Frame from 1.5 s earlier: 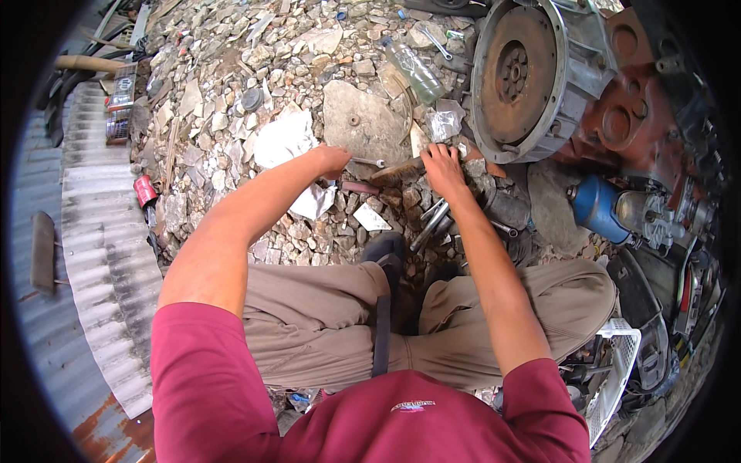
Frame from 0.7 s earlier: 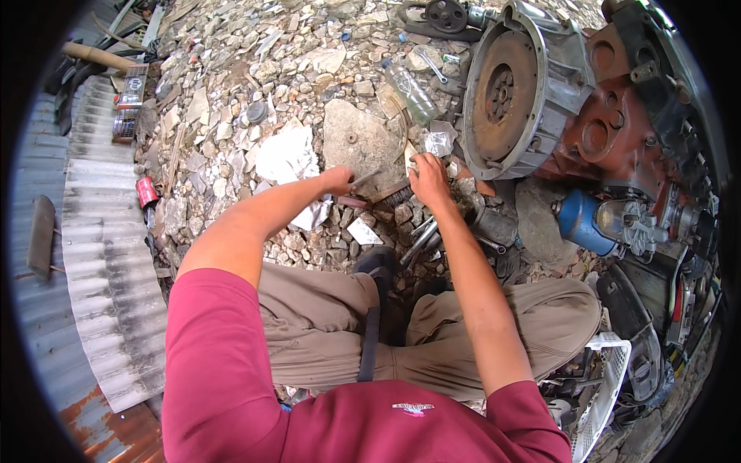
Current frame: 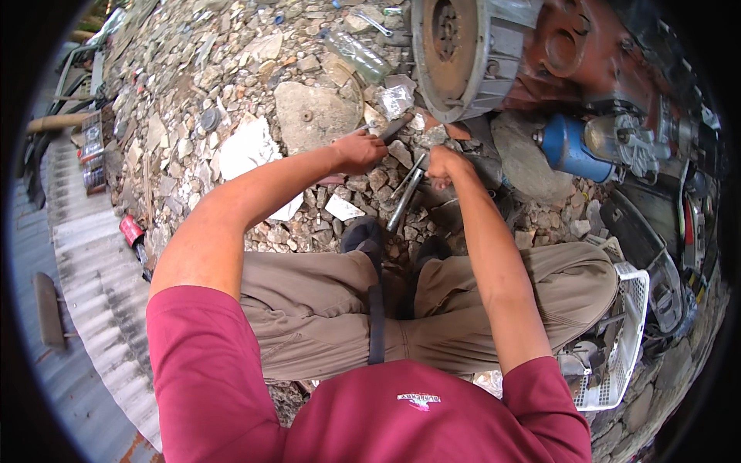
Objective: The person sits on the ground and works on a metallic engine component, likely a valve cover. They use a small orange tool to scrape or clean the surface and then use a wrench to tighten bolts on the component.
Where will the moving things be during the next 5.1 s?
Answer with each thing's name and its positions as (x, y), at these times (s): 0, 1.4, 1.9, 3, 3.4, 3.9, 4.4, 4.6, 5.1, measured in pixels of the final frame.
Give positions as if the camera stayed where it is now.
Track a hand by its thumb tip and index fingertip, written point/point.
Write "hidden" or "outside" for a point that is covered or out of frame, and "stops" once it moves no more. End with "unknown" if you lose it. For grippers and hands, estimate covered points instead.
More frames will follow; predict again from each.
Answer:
silver combination wrench: (374, 22) (374, 22) (368, 22) outside hidden hidden hidden hidden hidden
small steel wrench: (388, 135) (351, 135) (351, 135) (351, 135) (351, 135) hidden hidden hidden hidden
left hand: (372, 160)/(381, 154) (334, 88)/(337, 85) (292, 66)/(295, 66) (361, 25)/(372, 25) (571, 25)/(567, 2) unknown
right hand: (426, 175)/(433, 182) (380, 111)/(387, 112) (375, 36)/(378, 34) outside unknown

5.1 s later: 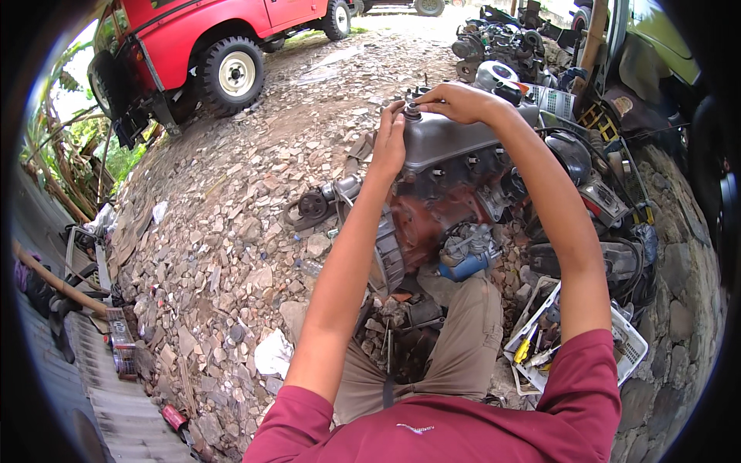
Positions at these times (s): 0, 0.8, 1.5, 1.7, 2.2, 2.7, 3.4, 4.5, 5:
right hand: (419, 110)/(414, 104) (422, 106)/(415, 100) (425, 99)/(420, 90) (424, 106)/(418, 99) (419, 117)/(425, 116) (425, 107)/(422, 103) (428, 108)/(433, 108) (428, 107)/(434, 105) (427, 104)/(426, 97)

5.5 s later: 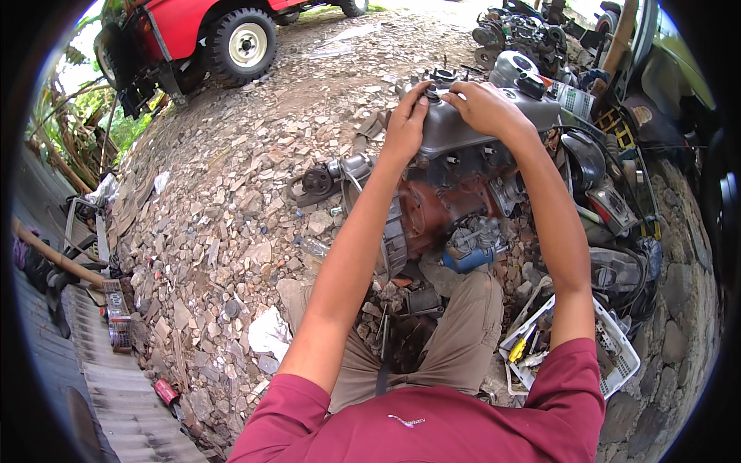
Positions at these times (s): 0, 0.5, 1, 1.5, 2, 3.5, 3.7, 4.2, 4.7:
silver combination wrench: (447, 95) (441, 75) (440, 81) (441, 84) (445, 86) (439, 86) (439, 87) (443, 90) (446, 76)
left hand: (425, 99)/(431, 84) (423, 99)/(424, 83) (425, 87)/(430, 79) (435, 88)/(427, 84) (435, 91)/(430, 83) (428, 93)/(425, 87) (427, 93)/(425, 86) stops
right hand: (446, 95)/(456, 95) (440, 69)/(459, 81) (438, 76)/(449, 81) (436, 75)/(449, 84) (451, 77)/(462, 88) (445, 77)/(456, 86) (445, 79)/(458, 89) (455, 87)/(467, 96) (450, 66)/(466, 78)

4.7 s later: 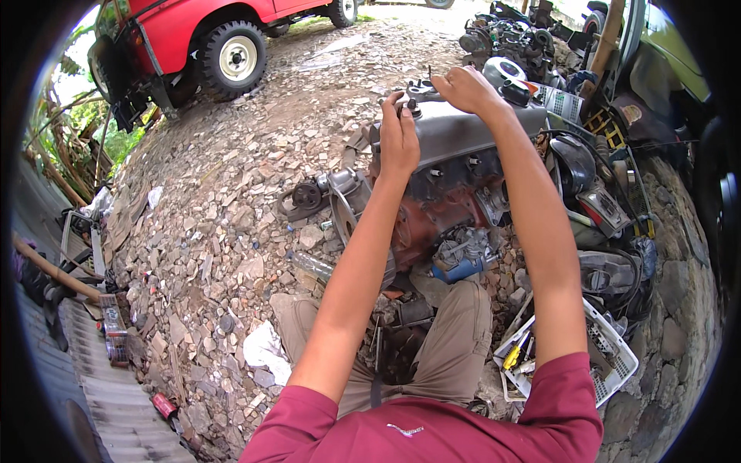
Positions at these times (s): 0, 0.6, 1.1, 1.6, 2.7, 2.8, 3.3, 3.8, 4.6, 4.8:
silver combination wrench: (428, 88) (425, 97) (421, 101) (424, 104) (423, 97) (423, 100) (419, 103) (421, 107) (468, 102) (500, 115)
left hand: (404, 109)/(401, 94) (413, 100)/(411, 96) (409, 100)/(410, 101) (411, 99)/(411, 100) (383, 107)/(401, 101) (388, 107)/(404, 102) (401, 106)/(407, 102) (405, 108)/(410, 104) (411, 139)/(410, 130) (409, 143)/(408, 135)
right hand: (432, 78)/(449, 89) (424, 88)/(439, 96) (425, 92)/(438, 103) (431, 98)/(441, 105) (424, 86)/(441, 91) (422, 88)/(438, 94) (417, 90)/(435, 99) (419, 95)/(436, 103) (474, 94)/(483, 108) (507, 113)/(510, 121)

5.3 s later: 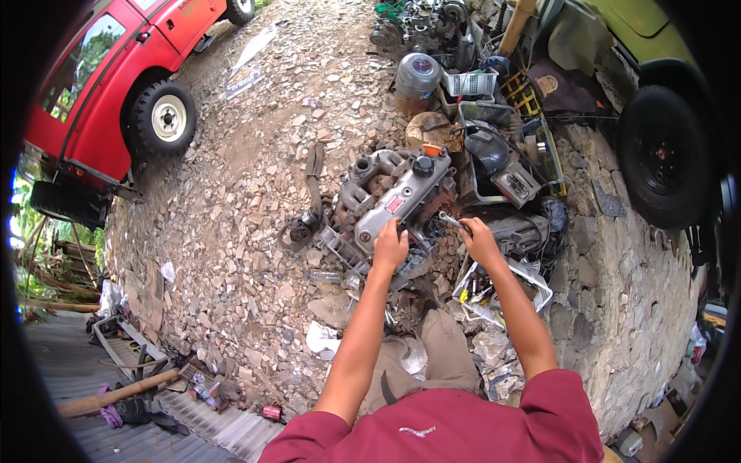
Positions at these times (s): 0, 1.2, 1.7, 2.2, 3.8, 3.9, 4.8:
silver combination wrench: (455, 222) (445, 160) (446, 158) (445, 172) (449, 161) stops
left hand: (404, 232)/(399, 220) (439, 166)/(420, 151) (438, 167)/(434, 156) (437, 166)/(437, 160) (441, 161)/(438, 155) stops
right hand: (461, 230)/(461, 222) (457, 163)/(451, 159) (455, 157)/(449, 156) (451, 180)/(449, 173) (460, 164)/(456, 160) stops

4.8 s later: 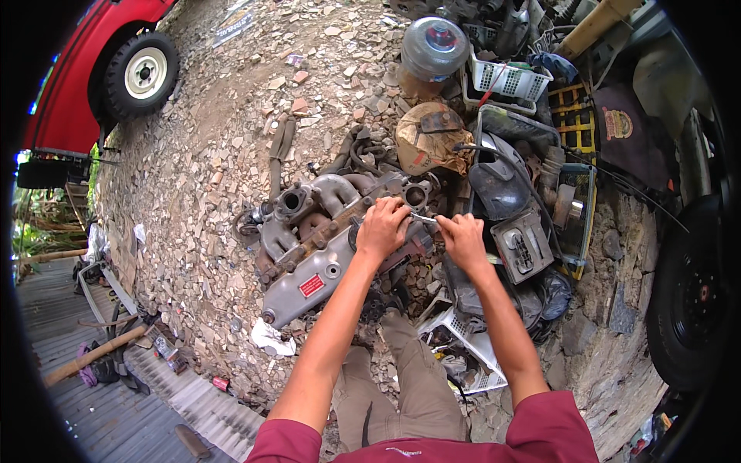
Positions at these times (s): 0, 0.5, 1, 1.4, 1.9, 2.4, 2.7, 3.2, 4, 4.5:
silver combination wrench: (426, 219) (418, 229) (426, 223) (426, 220) (419, 229) (424, 213) (418, 231) (424, 219) (417, 231) (419, 232)
right hand: (440, 228)/(437, 220) (422, 245)/(423, 236) (441, 237)/(436, 225) (441, 230)/(435, 219) (425, 245)/(426, 235) (439, 215)/(437, 207) (422, 244)/(423, 240) (436, 226)/(439, 222) (423, 246)/(425, 246) (425, 249)/(426, 247)

